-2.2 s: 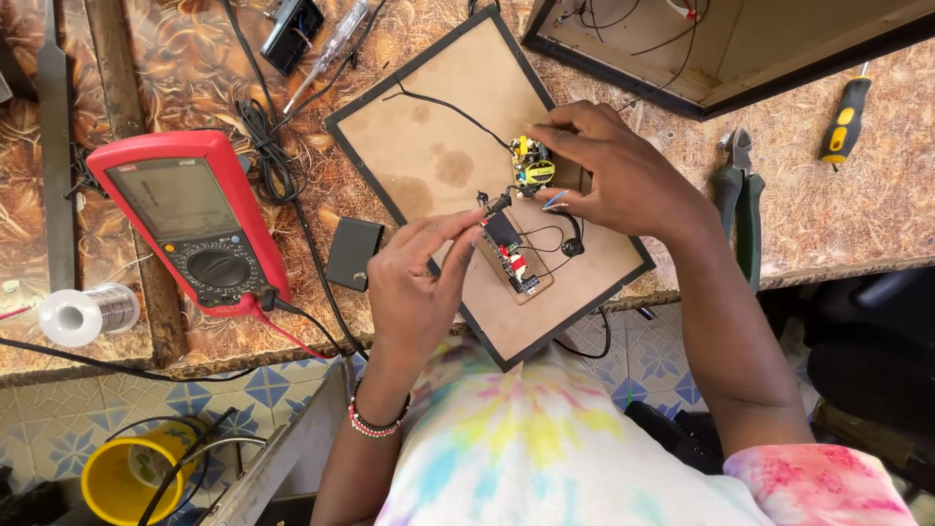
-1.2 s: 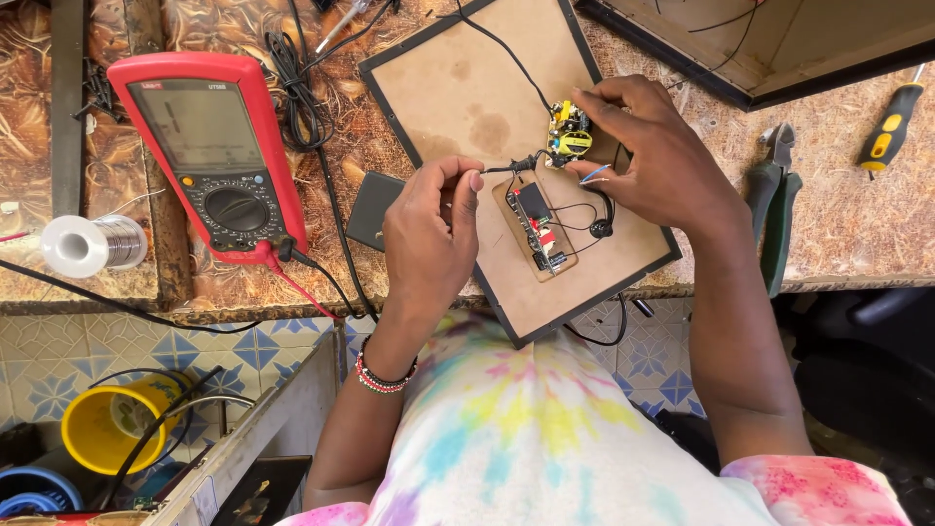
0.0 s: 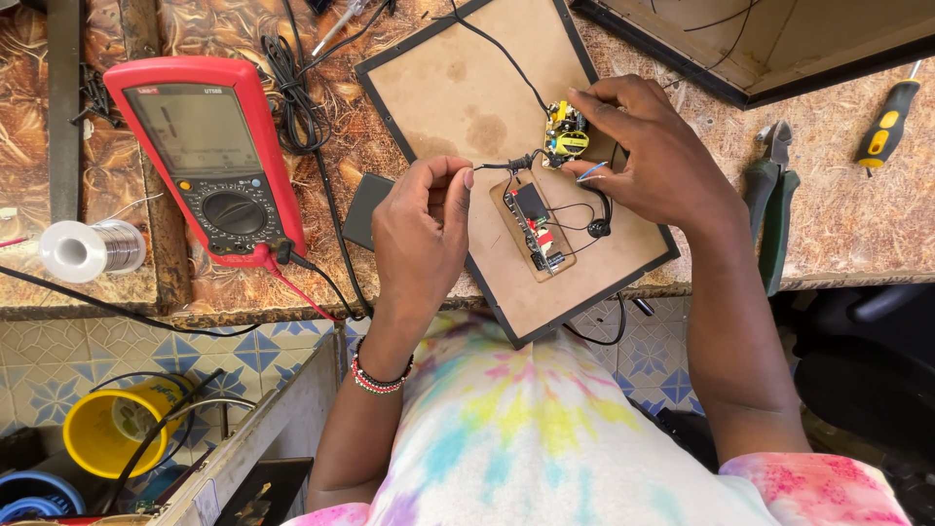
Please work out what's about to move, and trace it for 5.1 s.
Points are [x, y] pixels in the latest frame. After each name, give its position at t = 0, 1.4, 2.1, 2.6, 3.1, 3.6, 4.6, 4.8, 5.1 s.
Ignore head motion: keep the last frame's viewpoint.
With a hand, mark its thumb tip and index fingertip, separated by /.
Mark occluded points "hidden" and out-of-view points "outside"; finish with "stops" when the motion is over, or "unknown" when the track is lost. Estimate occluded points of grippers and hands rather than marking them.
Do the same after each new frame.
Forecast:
small circuit board with yellow components, green underside and attached leads: [565, 133] [547, 152] [475, 140] [482, 150] [479, 149] [478, 149] [481, 144] [482, 145] [491, 151]
left hand: [464, 173]/[466, 173] [456, 173]/[451, 147] [457, 231]/[462, 207] [495, 250]/[499, 236] [499, 253]/[507, 249] [513, 247]/[513, 251] [479, 194]/[484, 171] [439, 167]/[455, 177] [478, 115]/[474, 104]
right hand: [570, 173]/[569, 92] [569, 150]/[580, 120] [500, 121]/[465, 106] [493, 159]/[464, 124] [493, 159]/[456, 122] [496, 153]/[463, 117] [493, 152]/[471, 112] [494, 156]/[471, 112] [494, 158]/[482, 103]

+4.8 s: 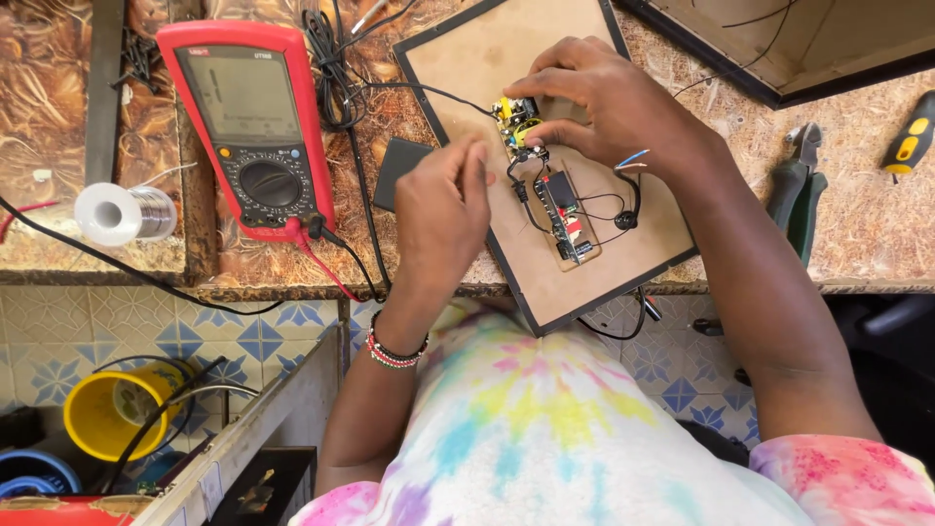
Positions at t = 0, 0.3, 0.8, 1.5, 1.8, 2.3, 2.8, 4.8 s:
small circuit board with yellow components, green underside and attached leads: [519, 129] [526, 133] [521, 129] [519, 129] [510, 158] [534, 131] stops
bundled thin black cable: [330, 73] [330, 73] [330, 73] [330, 73] [330, 73] [330, 73] [322, 42] outside
left hand: [478, 146]/[490, 158] [526, 92]/[522, 81] [504, 102]/[498, 99] [487, 120]/[501, 106] [521, 123]/[496, 123] [501, 121]/[494, 156] [371, 128]/[325, 65] outside
right hand: [530, 139]/[510, 95] [530, 142]/[520, 86] [527, 140]/[512, 95] [685, 124]/[669, 87] [737, 173]/[710, 156] [715, 178]/[690, 164] [710, 183]/[685, 171] [684, 440]/[661, 405]

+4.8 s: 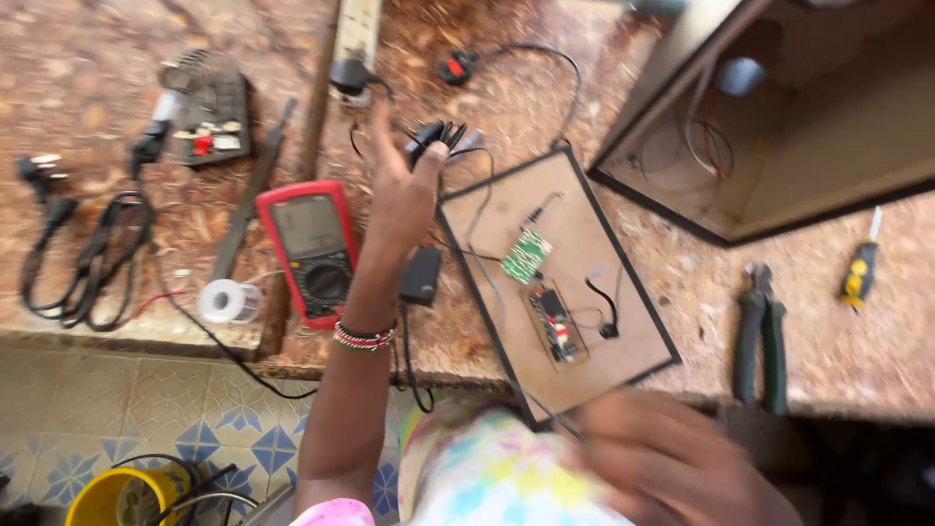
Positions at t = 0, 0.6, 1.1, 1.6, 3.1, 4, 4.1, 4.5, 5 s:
green-handled wire cutters: [760, 324] [760, 324] [818, 369] [464, 348] [569, 203] [580, 208] [581, 207] [574, 213] [573, 250]
short piece of black cable: hidden [427, 287] [360, 334] [341, 319] [494, 294] [527, 303] [521, 300] [476, 323] [482, 282]
bundled thin black cable: [435, 142] [456, 191] stops
left hand: [436, 154]/[401, 108] [409, 315]/[436, 337] [386, 319]/[397, 305] [332, 304]/[348, 319] [484, 376]/[498, 363] [535, 405]/[537, 404] [527, 400]/[528, 398] [508, 345]/[505, 310] [492, 285]/[501, 266]
right hand: [618, 499]/[607, 475] [733, 346]/[731, 345] [851, 381]/[809, 371] [454, 379]/[446, 385] [571, 226]/[611, 227] [585, 221]/[609, 226] [587, 221]/[611, 226] [573, 241]/[606, 239] [597, 282]/[602, 275]

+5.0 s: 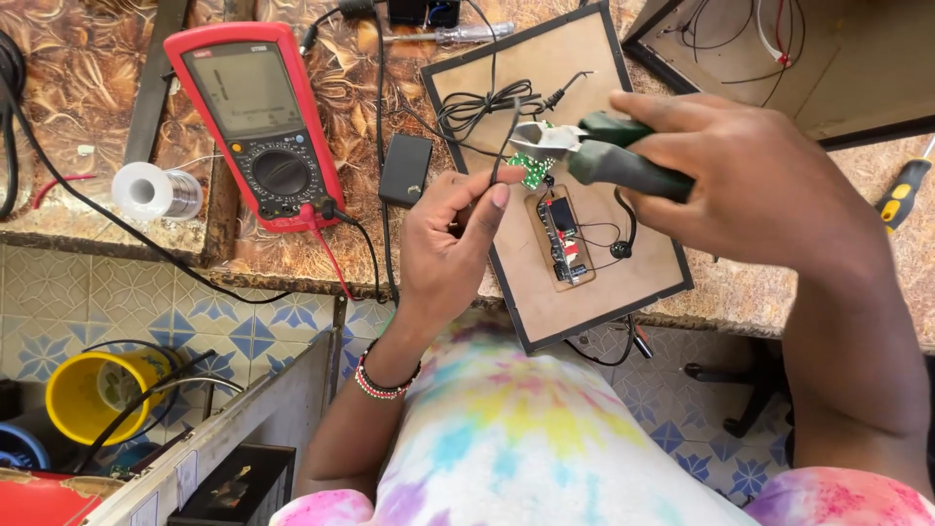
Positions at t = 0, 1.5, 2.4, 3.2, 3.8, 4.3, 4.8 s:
green-handled wire cutters: [606, 150] [598, 98] [601, 90] [559, 245] [555, 242] [533, 220] [529, 218]
short piece of black cable: [489, 187] [529, 214] [541, 221] [474, 209] [465, 210] [436, 181] [418, 182]
left hand: [503, 193]/[515, 166] [532, 330]/[526, 337] [540, 306]/[545, 299] [490, 202]/[487, 184] [480, 202]/[478, 186] [447, 177]/[442, 157] [433, 183]/[425, 161]
right hand: [636, 195]/[641, 186] [618, 128]/[634, 125] [611, 123]/[639, 122] [548, 282]/[536, 250] [547, 273]/[549, 277] [516, 250]/[528, 236] [512, 240]/[540, 232]

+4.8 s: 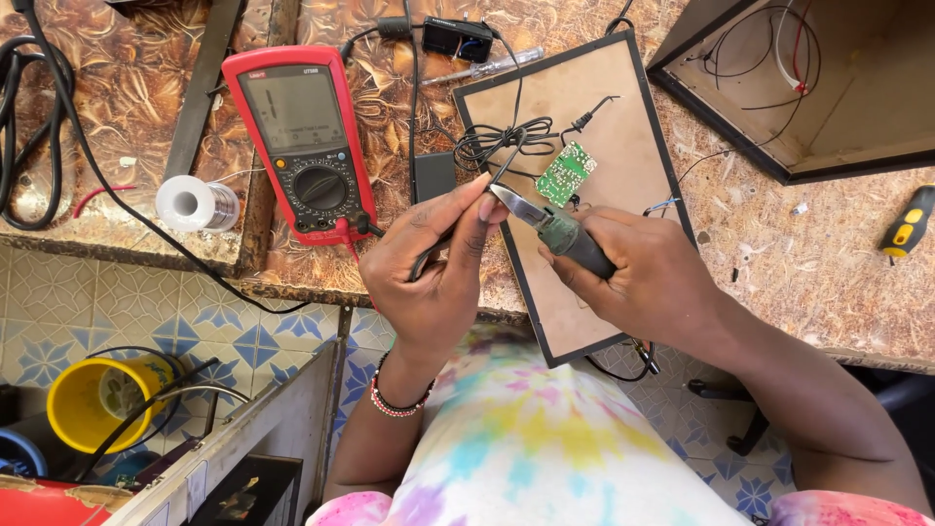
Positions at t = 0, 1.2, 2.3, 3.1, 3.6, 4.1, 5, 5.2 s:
green-handled wire cutters: [565, 237] [658, 305] [718, 324] [723, 331] [711, 329] [723, 310] [725, 302] [727, 297]
short piece of black cable: [470, 202] [522, 311] [607, 338] [612, 343] [610, 344] [605, 320] [596, 307] [600, 310]
left hand: [485, 203]/[477, 181] [563, 308]/[562, 267] [583, 341]/[588, 333] [584, 346]/[590, 339] [586, 354]/[589, 339] [585, 338]/[590, 314] [584, 334]/[597, 298] [577, 330]/[584, 305]
right hand: [549, 257]/[575, 250] [643, 301]/[670, 311] [734, 352]/[751, 313] [738, 361]/[762, 318] [732, 371]/[760, 337] [745, 319]/[784, 315] [750, 291]/[798, 315] [749, 294]/[782, 289]

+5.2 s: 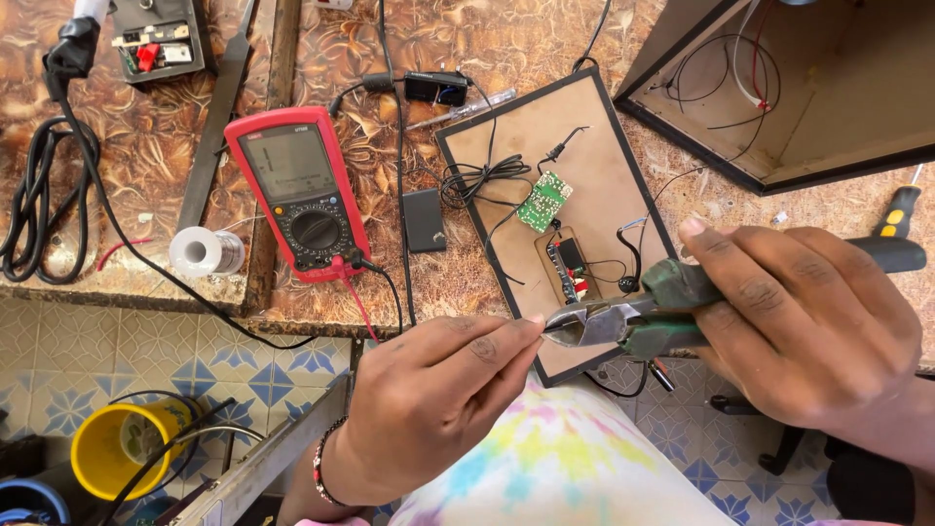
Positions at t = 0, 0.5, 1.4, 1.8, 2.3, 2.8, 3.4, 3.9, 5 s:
green-handled wire cutters: [668, 311] [676, 318] [628, 323] [628, 328] [603, 347] [602, 362] [598, 357] [582, 353] [575, 366]
short piece of black cable: [549, 330] [486, 340] [479, 354] [531, 357] [520, 418] [529, 415] [540, 411] hidden [544, 412]
left hand: [531, 350]/[533, 326] [521, 334]/[521, 322] [540, 330]/[544, 340] [525, 320]/[534, 337] [532, 335]/[516, 375] [535, 367]/[524, 395] [524, 363]/[524, 393] [498, 365]/[504, 396] [508, 336]/[491, 379]
right hand: [682, 308]/[718, 300] [672, 321]/[673, 301] [626, 314]/[630, 314] [618, 320]/[630, 326] [595, 360]/[610, 341] [588, 369]/[596, 358] [590, 348]/[602, 350] [553, 363]/[563, 361] [552, 370]/[561, 379]

